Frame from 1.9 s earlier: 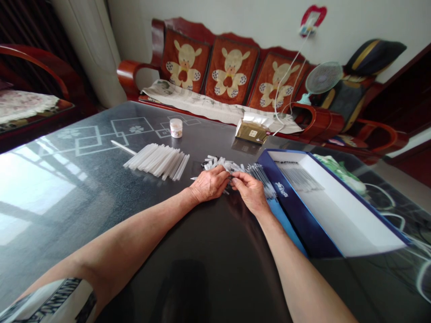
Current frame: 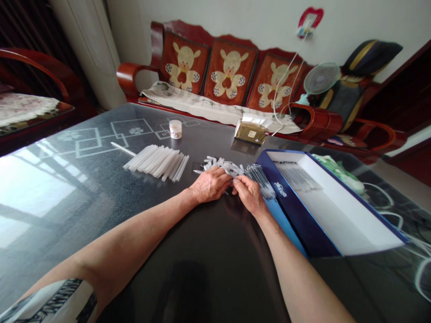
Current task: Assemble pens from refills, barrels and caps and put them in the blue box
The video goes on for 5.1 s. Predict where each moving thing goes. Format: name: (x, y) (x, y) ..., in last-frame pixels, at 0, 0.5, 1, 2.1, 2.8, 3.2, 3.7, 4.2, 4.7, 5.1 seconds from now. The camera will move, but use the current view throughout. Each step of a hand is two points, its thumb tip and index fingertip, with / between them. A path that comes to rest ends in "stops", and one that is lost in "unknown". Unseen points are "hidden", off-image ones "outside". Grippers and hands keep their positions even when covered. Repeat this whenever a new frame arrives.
translucent pen barrel: (215, 176) (216, 174) (221, 162) (211, 167) (218, 173) (217, 174) (216, 174) (217, 175) (217, 174) (232, 173)
clear pen cap: hidden hidden hidden (243, 180) (241, 171) (236, 174) (233, 175) (233, 174) (232, 175) (241, 176)
left hand: (230, 182)/(231, 180) (230, 181)/(234, 175) (223, 157)/(223, 160) (222, 172)/(223, 168) (227, 179)/(229, 172) (226, 179)/(228, 173) (226, 179)/(226, 179) (224, 178)/(223, 181) (221, 177)/(227, 176) (226, 178)/(234, 170)
right hand: (235, 179)/(232, 186) (234, 177)/(232, 184) (231, 178)/(226, 185) (243, 180)/(243, 182) (240, 175)/(239, 170) (237, 175)/(240, 172) (238, 175)/(238, 173) (236, 175)/(234, 173) (235, 173)/(234, 175) (233, 178)/(229, 177)

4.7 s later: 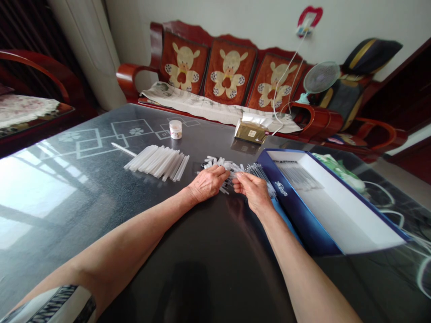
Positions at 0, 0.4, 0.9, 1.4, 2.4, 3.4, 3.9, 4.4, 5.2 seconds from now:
translucent pen barrel: (218, 174) (233, 173) (310, 173) hidden hidden hidden hidden hidden hidden
clear pen cap: (233, 175) (242, 176) hidden hidden hidden hidden hidden hidden hidden
translucent pen barrel: hidden hidden hidden hidden hidden (190, 174) (205, 176) (212, 179) (200, 160)
small black pen plug: hidden hidden (247, 203) (247, 203) (247, 203) (247, 203) (247, 203) (247, 203) (199, 201)
left hand: (222, 177)/(227, 176) (227, 178)/(235, 170) (221, 171)/(230, 160) (218, 170)/(225, 164) (218, 171)/(225, 164) (194, 162)/(199, 162) (201, 178)/(208, 177) (213, 184)/(212, 182) (204, 161)/(207, 154)
right hand: (236, 172)/(235, 175) (234, 178)/(230, 176) (303, 173)/(301, 175) unknown

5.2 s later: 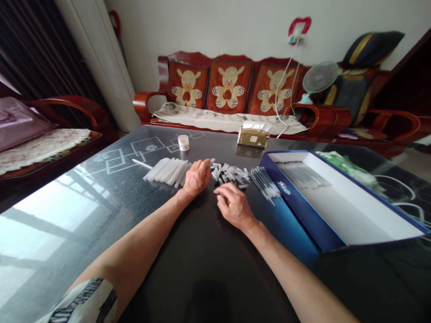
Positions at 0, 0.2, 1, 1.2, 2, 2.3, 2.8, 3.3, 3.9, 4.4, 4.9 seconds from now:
translucent pen barrel: (205, 167) (197, 164) (214, 180) (211, 180) (209, 181) (208, 181) (212, 181) (212, 179) (207, 179) stops
thin pen refill: hidden hidden hidden (262, 181) (246, 175) (245, 177) (231, 180) hidden hidden hidden hidden
small black pen plug: (206, 202) (194, 203) (237, 189) hidden hidden hidden hidden hidden hidden hidden hidden
left hand: (209, 167)/(211, 161) (202, 162)/(203, 158) (224, 180)/(226, 176) (223, 180)/(225, 178) (226, 183)/(226, 182) (225, 182)/(224, 181) (227, 184)/(230, 181) (226, 182)/(229, 175) (220, 177)/(224, 171) (223, 179)/(226, 175) (223, 179)/(225, 176)
right hand: (222, 194)/(215, 192) (194, 205)/(191, 203) (242, 190)/(237, 187) (257, 185)/(255, 184) (246, 177)/(246, 172) (247, 173)/(243, 176) (236, 178)/(232, 179) (246, 172)/(248, 173) (230, 192)/(228, 192) (234, 181)/(233, 178) (234, 184)/(232, 180)

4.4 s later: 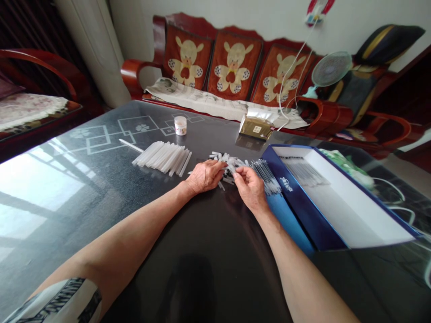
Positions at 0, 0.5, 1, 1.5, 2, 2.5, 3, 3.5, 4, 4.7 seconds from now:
small pen end piece: hidden hidden hidden (237, 186) (236, 173) (232, 175) (232, 174) (233, 173) hidden hidden
left hand: (224, 171)/(226, 166) (223, 170)/(225, 167) (220, 168)/(223, 165) (221, 169)/(224, 166) (227, 177)/(231, 172) (227, 179)/(230, 176) stops
right hand: (236, 174)/(235, 170) (235, 177)/(233, 172) (248, 178)/(243, 176) (240, 187)/(236, 186) (237, 176)/(238, 172) (233, 178)/(234, 174) (232, 178)/(233, 173) (235, 172)/(233, 178) stops

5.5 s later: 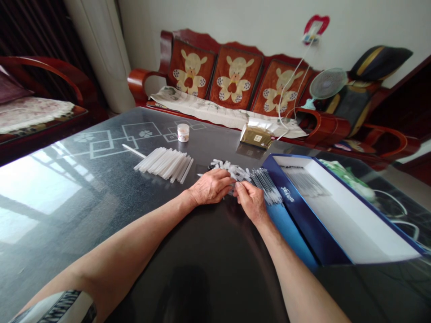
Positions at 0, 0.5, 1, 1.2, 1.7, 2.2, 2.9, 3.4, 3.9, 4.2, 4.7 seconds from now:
translucent pen barrel: (217, 179) (221, 167) (214, 163) (212, 170) (217, 175) (219, 177) (219, 184) (219, 184) (225, 182) (250, 178) hidden
clear pen cap: hidden hidden hidden (228, 190) (246, 173) (243, 177) (233, 186) (234, 186) (234, 185) hidden hidden
left hand: (232, 187)/(234, 182) (224, 162)/(225, 168) (215, 166)/(219, 163) (222, 170)/(224, 167) (227, 181)/(230, 175) (228, 183)/(230, 179) (229, 184)/(221, 187) (229, 185)/(222, 186) (228, 185)/(227, 178) (224, 178)/(226, 159) (218, 172)/(221, 166)
right hand: (238, 182)/(236, 192) (236, 180)/(229, 189) (229, 194)/(225, 191) (229, 193)/(227, 192) (249, 176)/(245, 172) (247, 177)/(248, 175) (240, 183)/(237, 183) (239, 181)/(237, 186) (236, 187)/(231, 185) (254, 179)/(250, 179) (294, 184)/(292, 188)

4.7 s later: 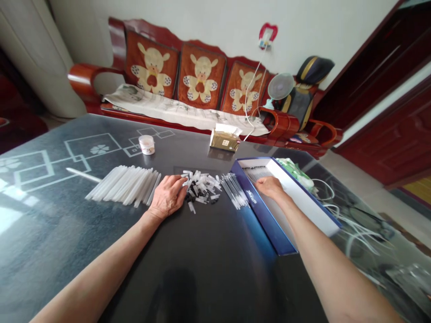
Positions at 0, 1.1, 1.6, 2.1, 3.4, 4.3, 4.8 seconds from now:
translucent pen barrel: hidden hidden (156, 182) (173, 190) (177, 196) stops
thin pen refill: hidden hidden hidden hidden hidden (231, 185) (217, 183)
left hand: (186, 187)/(189, 180) (183, 181)/(181, 178) (165, 192)/(170, 188) (165, 196)/(177, 195) (195, 195)/(196, 192) stops
right hand: (257, 185)/(255, 188) (213, 198)/(210, 198) (213, 197)/(210, 197) (214, 197)/(210, 197) (236, 183)/(235, 181) (231, 186)/(231, 190) (215, 184)/(213, 180)

